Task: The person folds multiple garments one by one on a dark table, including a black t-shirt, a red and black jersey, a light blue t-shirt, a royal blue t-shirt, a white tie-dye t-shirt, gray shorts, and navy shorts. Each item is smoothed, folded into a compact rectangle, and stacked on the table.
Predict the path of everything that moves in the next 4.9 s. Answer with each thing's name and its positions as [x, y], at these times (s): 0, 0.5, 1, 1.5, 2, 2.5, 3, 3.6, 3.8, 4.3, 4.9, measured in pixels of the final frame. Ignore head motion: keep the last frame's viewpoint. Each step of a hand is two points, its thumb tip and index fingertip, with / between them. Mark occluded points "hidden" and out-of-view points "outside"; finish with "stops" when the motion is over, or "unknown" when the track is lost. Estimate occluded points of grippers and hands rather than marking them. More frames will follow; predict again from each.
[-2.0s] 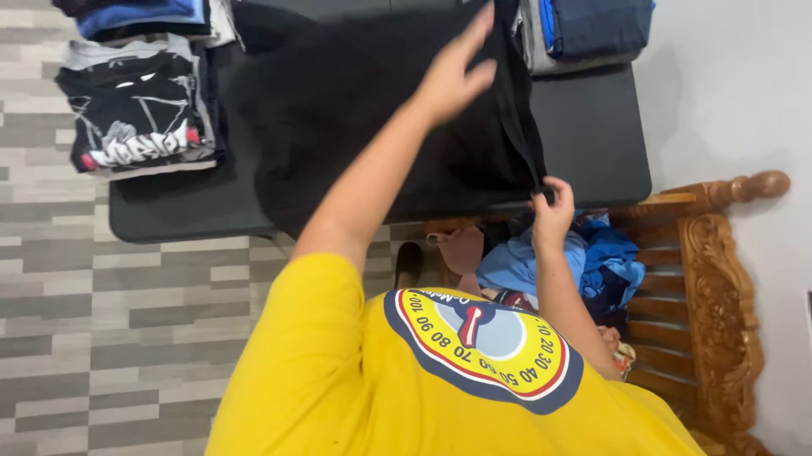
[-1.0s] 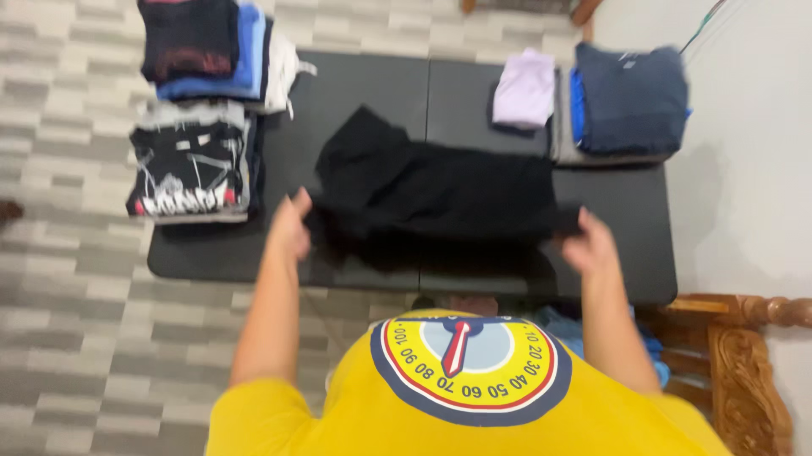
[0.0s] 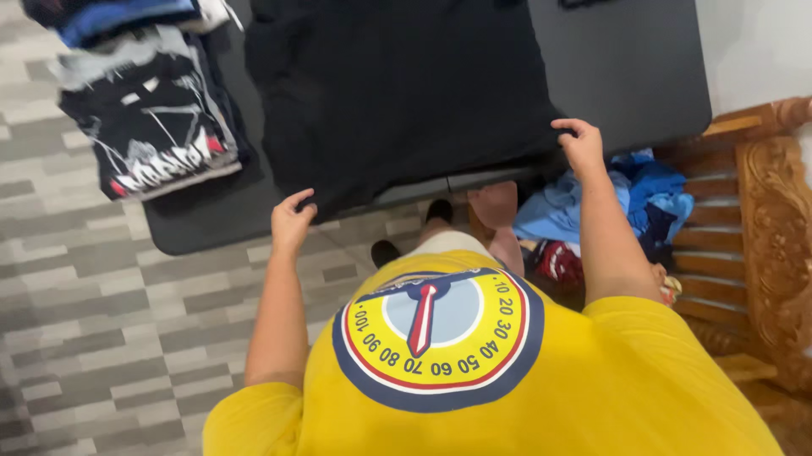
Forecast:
black t-shirt: [406, 89] [418, 118] [404, 109] [414, 111] [421, 106] [404, 155] [397, 148] [405, 127] [399, 126] [403, 125] [402, 142]
left hand: [310, 210]/[310, 192] [311, 213]/[311, 211] [288, 181]/[281, 179] [325, 188]/[309, 170] [340, 195]/[314, 169] [329, 206]/[307, 178] [234, 93]/[219, 88] [266, 131]/[257, 129] [297, 161]/[287, 149] [285, 134]/[278, 128] [262, 134]/[256, 130]
right hand: [564, 140]/[557, 125] [581, 151]/[577, 140] [549, 128]/[558, 106] [528, 133]/[540, 113] [520, 117]/[550, 87] [475, 113]/[486, 79] [497, 46]/[501, 35] [549, 84]/[544, 76] [523, 98]/[516, 73] [345, 108]/[341, 95] [533, 96]/[528, 90]

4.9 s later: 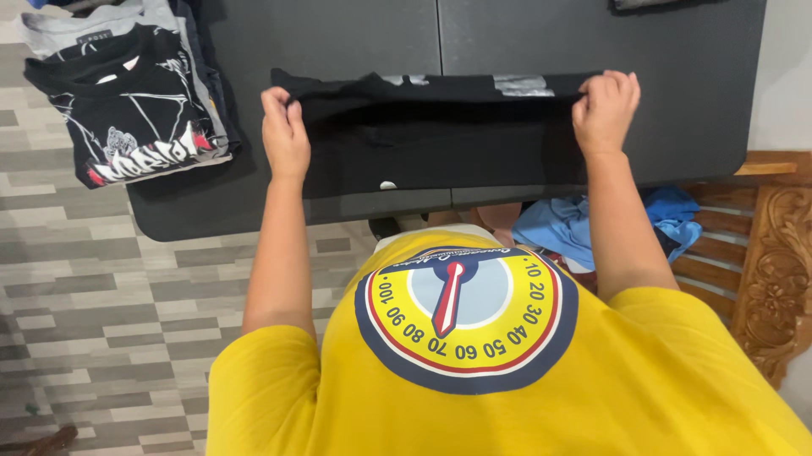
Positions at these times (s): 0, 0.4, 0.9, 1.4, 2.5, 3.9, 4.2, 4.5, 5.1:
black t-shirt: [441, 132] [451, 132] [449, 128] [438, 134] [376, 151] [271, 162] [266, 181] [92, 227] [131, 262]
left hand: [294, 103]/[287, 98] [330, 141]/[322, 133] [398, 133]/[388, 95] [419, 137]/[412, 99] [425, 159]/[409, 115] [260, 170]/[230, 145] [245, 181]/[228, 146] [88, 213]/[44, 181] [238, 220]/[154, 171]
right hand: [588, 101]/[584, 94] [429, 146]/[416, 134] [502, 112]/[510, 87] [544, 102]/[566, 79] [466, 163]/[479, 130] [318, 192]/[300, 163] [327, 146]/[328, 136] [219, 174]/[206, 132] [314, 179]/[320, 160]

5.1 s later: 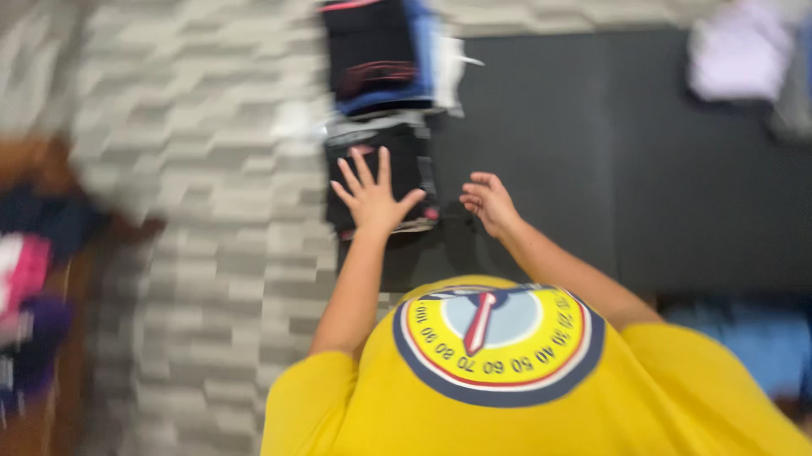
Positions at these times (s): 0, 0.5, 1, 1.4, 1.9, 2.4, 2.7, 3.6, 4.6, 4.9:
black t-shirt: [378, 177] [462, 105] stops
red and black jersey: hidden [763, 442] [763, 442] [763, 442] [750, 455] [709, 301] [569, 190] [531, 155] [581, 172] [575, 180]
left hand: [424, 192]/[385, 145] [586, 337]/[617, 304] [607, 408]/[632, 392] [610, 411]/[628, 395] [663, 445]/[701, 419] [675, 254]/[687, 233] [458, 211]/[449, 192] [404, 183]/[398, 175] [465, 233]/[460, 225] [460, 263]/[454, 256]
right hand: [470, 188]/[474, 178] [637, 362]/[637, 356] [726, 436]/[757, 444] [708, 383]/[751, 385] [695, 441]/[701, 431] [748, 353]/[756, 344] [713, 226]/[719, 221] [674, 179]/[664, 172] [732, 211]/[744, 199] [730, 242]/[736, 232]

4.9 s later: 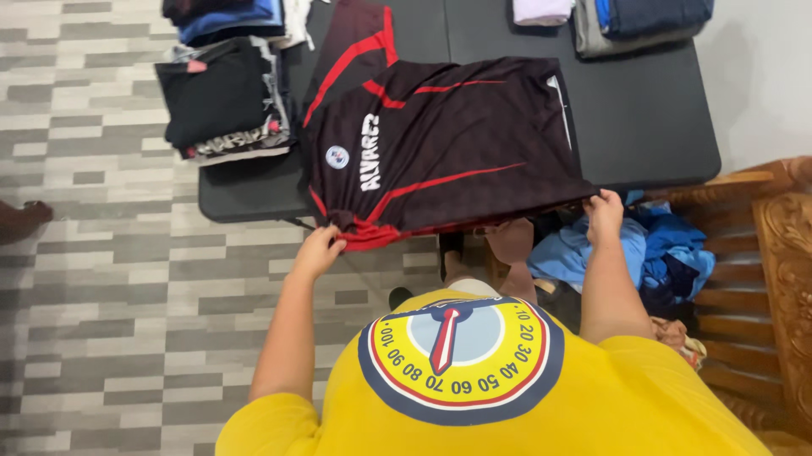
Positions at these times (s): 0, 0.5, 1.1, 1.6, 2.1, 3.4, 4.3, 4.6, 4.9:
red and black jersey: [444, 146] [439, 152] [415, 175] [419, 217] [415, 205] [461, 90] [454, 129] [443, 145] [448, 150]
left hand: [344, 244]/[338, 238] [323, 132]/[313, 121] [280, 99]/[264, 101] [289, 218]/[291, 207] [295, 228]/[292, 229] [323, 205]/[321, 190] [340, 149]/[329, 137] [315, 102]/[290, 89] [304, 92]/[290, 89]
right hand: [589, 191]/[593, 181] [560, 97]/[559, 97] [544, 82]/[539, 85] [569, 204]/[557, 201] [547, 186]/[549, 177] [673, 115]/[690, 107] [606, 114]/[606, 114] [569, 44]/[571, 31] [574, 42]/[579, 37]

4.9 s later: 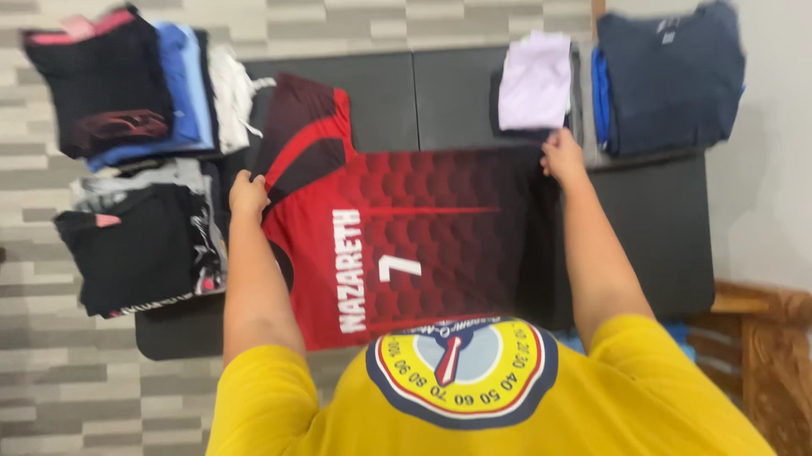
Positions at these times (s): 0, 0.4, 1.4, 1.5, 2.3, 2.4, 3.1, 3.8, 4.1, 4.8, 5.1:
red and black jersey: [412, 241] [395, 131] [446, 219] [444, 225] [416, 218] [416, 218] [426, 225] [406, 212] [382, 215] [378, 219] [410, 217]
left hand: [263, 173]/[248, 168] [119, 1]/outside [307, 290]/[304, 283] [306, 288]/[301, 283] [289, 238]/[272, 233] [292, 257]/[274, 254] [269, 274]/[267, 275] [317, 209]/[303, 191] [303, 183]/[297, 176] [289, 252]/[281, 246] [365, 264]/[353, 238]
right hand: [547, 144]/[552, 140] [671, 5]/[674, 11] [603, 273]/[597, 265] [597, 274]/[591, 268] [565, 238]/[582, 218] [562, 244]/[581, 224] [584, 244]/[588, 250] [376, 196]/[373, 187] [312, 193]/[311, 178] [364, 248]/[353, 245] [389, 281]/[379, 254]

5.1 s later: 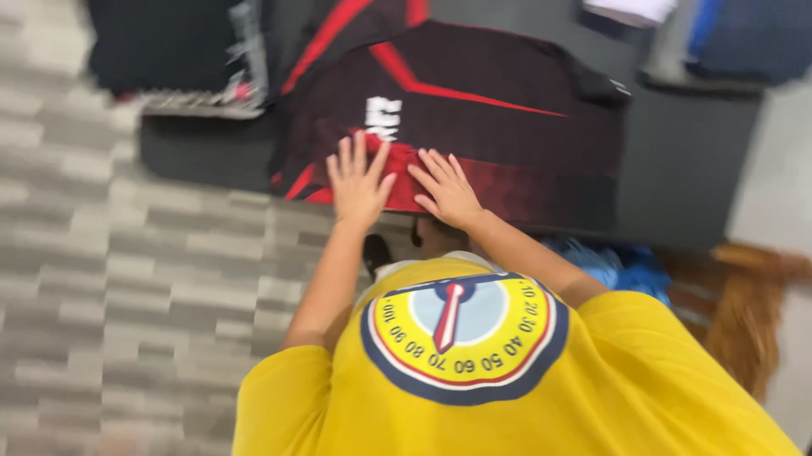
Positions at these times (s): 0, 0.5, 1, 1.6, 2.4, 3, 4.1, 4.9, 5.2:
red and black jersey: [454, 129] [454, 137] [441, 129] [483, 139] [515, 117] [480, 128] [440, 125] [367, 114] [345, 91]
left hand: [391, 176]/[384, 143] [376, 50]/[368, 19] outside [324, 32]/[313, 17] [381, 122]/[384, 85] [435, 132]/[431, 89] [449, 130]/[442, 116] [331, 103]/[344, 107] [303, 82]/[340, 60]
right hand: [416, 199]/[410, 166] [589, 109]/[613, 70] [592, 78]/[603, 64] [666, 103]/[673, 92] [458, 111]/[466, 77] [606, 128]/[629, 114] [506, 137]/[528, 94] [373, 127]/[374, 100] [380, 124]/[383, 90]

